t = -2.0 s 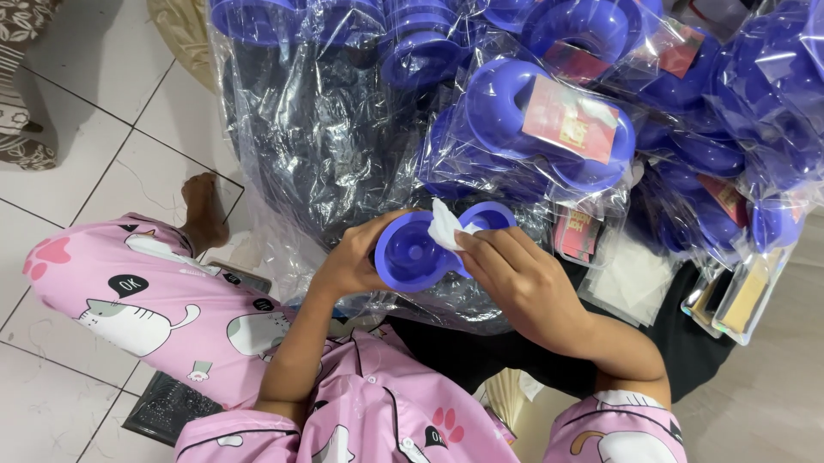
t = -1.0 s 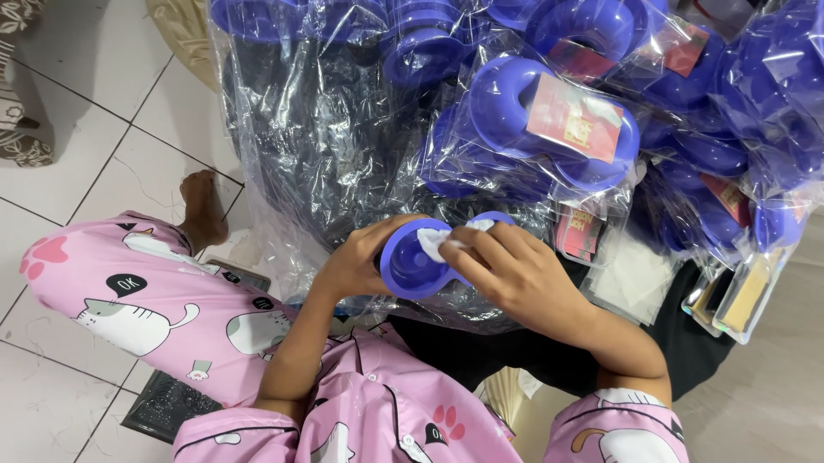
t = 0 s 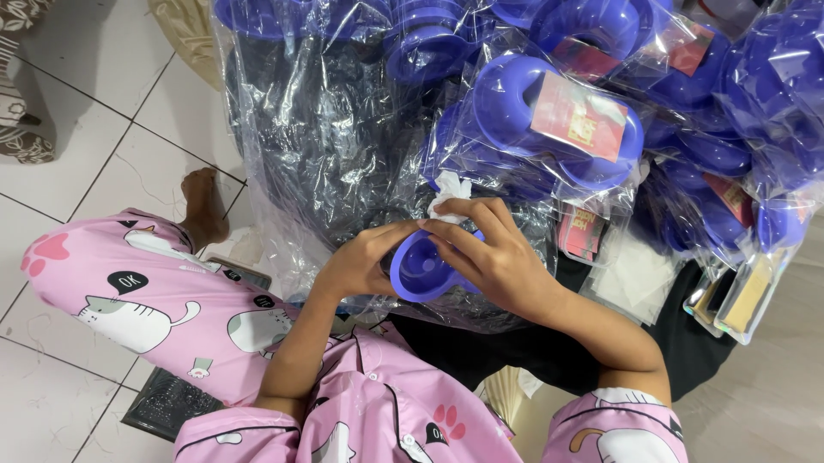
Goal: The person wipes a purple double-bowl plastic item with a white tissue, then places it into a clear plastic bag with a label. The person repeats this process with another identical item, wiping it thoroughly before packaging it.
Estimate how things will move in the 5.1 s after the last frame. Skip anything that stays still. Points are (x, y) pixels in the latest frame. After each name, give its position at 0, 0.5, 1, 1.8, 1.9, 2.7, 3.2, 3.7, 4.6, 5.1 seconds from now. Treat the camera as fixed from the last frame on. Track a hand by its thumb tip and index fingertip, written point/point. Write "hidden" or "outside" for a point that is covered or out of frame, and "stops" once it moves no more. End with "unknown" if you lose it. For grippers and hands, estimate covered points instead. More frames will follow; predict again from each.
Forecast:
purple double-bowl plastic mold: (440, 261) (441, 261) (441, 262) (441, 253) (443, 242) (444, 232) (443, 252) (439, 243) stops
white tissue: (449, 197) (450, 195) (447, 194) (433, 216) (450, 219) (456, 234) (466, 222) (488, 271) (495, 233) (478, 238)
left hand: (418, 294)/(423, 226) (420, 294)/(426, 229) (422, 295)/(427, 229) (423, 288)/(419, 220) (425, 289)/(420, 214) (417, 274)/(406, 210) (423, 285)/(423, 223) (411, 275)/(389, 194) (392, 235)/(404, 253) (397, 234)/(407, 249)
right hand: (429, 236)/(424, 225) (430, 235)/(428, 228) (411, 254)/(429, 226) (443, 235)/(443, 231) (459, 232)/(460, 233) (464, 264)/(461, 263) (469, 237)/(480, 240) (487, 284)/(490, 262) (494, 267)/(488, 231) (491, 262)/(478, 241)

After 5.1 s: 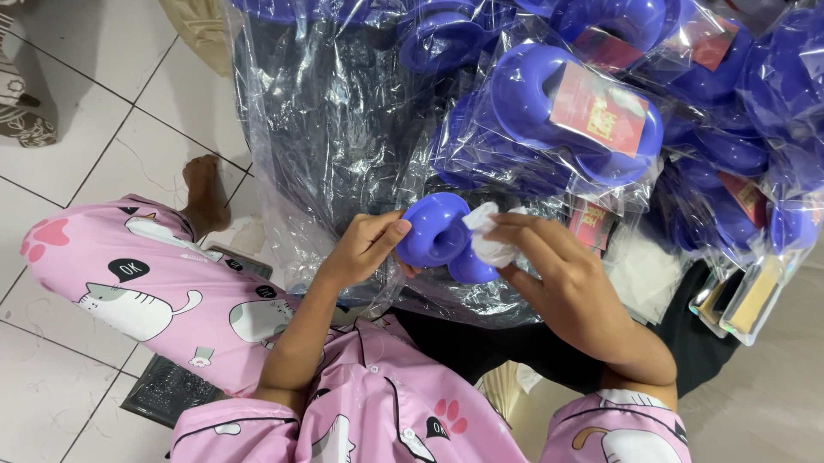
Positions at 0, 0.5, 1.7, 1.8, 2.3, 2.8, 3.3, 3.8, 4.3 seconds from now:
purple double-bowl plastic mold: (451, 239) (453, 235) (456, 227) (452, 220) (448, 210) (454, 214) (451, 214) (455, 219) (461, 225)
white tissue: (491, 234) (486, 247) (489, 315) (520, 302) (478, 325) (501, 242) (494, 238) (462, 240) (437, 257)
left hand: (408, 228)/(416, 243) (403, 223)/(416, 228) (370, 198)/(398, 221) (365, 203)/(390, 189) (359, 204)/(388, 190) (389, 221)/(394, 235) (382, 220)/(398, 233) (388, 223)/(400, 240) (394, 224)/(398, 247)
right hand: (503, 259)/(491, 237) (497, 266)/(486, 248) (524, 339)/(504, 315) (538, 336)/(523, 292) (518, 343)/(481, 320) (508, 274)/(503, 226) (498, 255)/(496, 232) (479, 259)/(458, 232) (455, 268)/(448, 248)

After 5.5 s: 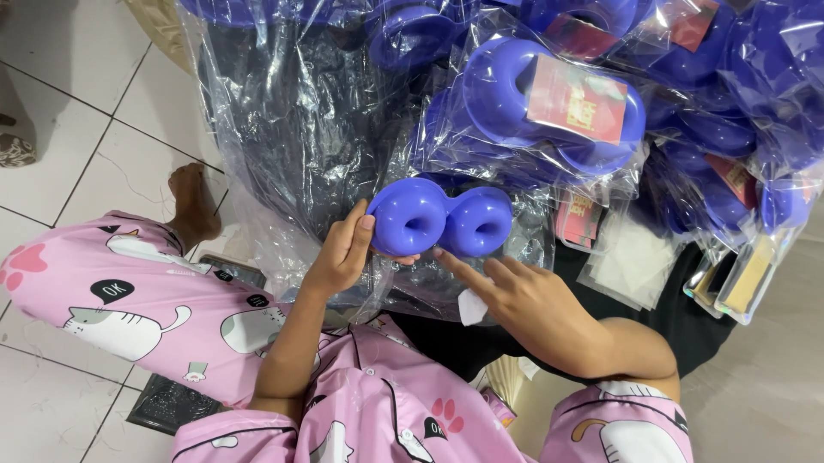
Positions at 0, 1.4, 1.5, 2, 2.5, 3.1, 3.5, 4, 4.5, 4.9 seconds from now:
purple double-bowl plastic mold: (439, 219) (421, 208) (421, 208) (429, 209) (434, 214) (434, 213) (431, 212) (436, 210) (435, 219) (440, 222)
white tissue: (471, 306) (465, 313) (471, 326) (493, 335) (465, 246) (505, 220) (487, 212) (431, 281) (464, 223) (513, 215)
left hand: (371, 221)/(381, 233) (323, 214)/(357, 190) (322, 214)/(355, 193) (338, 216)/(364, 191) (364, 220)/(388, 217) (361, 227)/(381, 228) (362, 227)/(383, 231) (364, 224)/(383, 232) (369, 226)/(379, 245) (369, 227)/(377, 246)
right hand: (511, 290)/(443, 253) (444, 269)/(449, 261) (440, 278)/(445, 278) (513, 322)/(482, 309) (483, 266)/(478, 254) (522, 233)/(523, 225) (505, 221)/(498, 213) (450, 275)/(434, 266) (489, 223)/(466, 208) (535, 242)/(529, 232)

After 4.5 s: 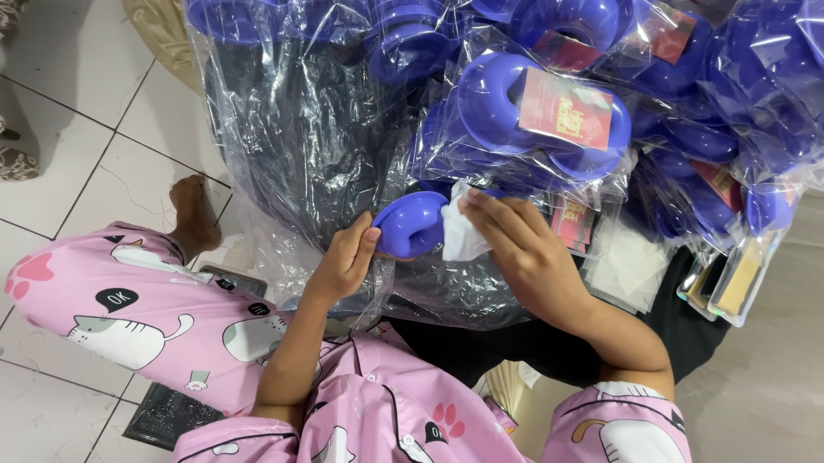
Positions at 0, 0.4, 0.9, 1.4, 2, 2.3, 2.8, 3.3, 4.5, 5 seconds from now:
purple double-bowl plastic mold: (434, 224) (439, 226) (440, 223) (432, 227) (437, 233) (436, 236) (432, 244) (431, 244) (438, 233) (435, 239)
white tissue: (462, 225) (510, 219) (468, 264) (498, 225) (461, 300) (437, 259) (414, 227) (426, 231) (426, 259) (456, 242)
left hand: (369, 231)/(380, 249) (370, 232)/(377, 251) (368, 232)/(376, 252) (365, 232)/(382, 244) (374, 230)/(385, 244) (375, 232)/(384, 254) (376, 236)/(391, 253) (378, 238)/(388, 257) (375, 234)/(385, 254) (383, 231)/(398, 257)
right hand: (487, 225)/(464, 211) (531, 245)/(525, 235) (496, 276)/(485, 279) (532, 230)/(502, 205) (487, 315)/(471, 294) (459, 274)/(442, 247) (423, 263)/(412, 227) (435, 256)/(427, 224) (438, 273)/(431, 255) (456, 264)/(458, 243)

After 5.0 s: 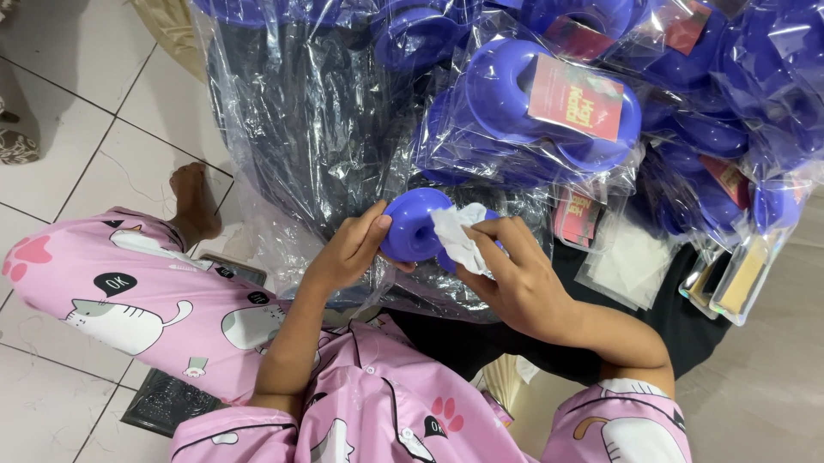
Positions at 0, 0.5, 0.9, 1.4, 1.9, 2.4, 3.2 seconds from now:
purple double-bowl plastic mold: (440, 231) (446, 229) (445, 226) (445, 239) (451, 231) (459, 228) (463, 235)
white tissue: (461, 235) (397, 275) (453, 259) (541, 254) (581, 292) stops
left hand: (389, 222)/(402, 248) (385, 222)/(400, 234) (387, 219)/(398, 242) (389, 223)/(401, 238) (408, 234)/(417, 189) (444, 251)/(433, 187) (441, 254)/(438, 197)
right hand: (461, 257)/(464, 236) (413, 279)/(411, 274) (478, 270)/(481, 269) (570, 277)/(575, 271) (595, 282)/(638, 248) (627, 261)/(629, 265) (632, 244)/(650, 240)

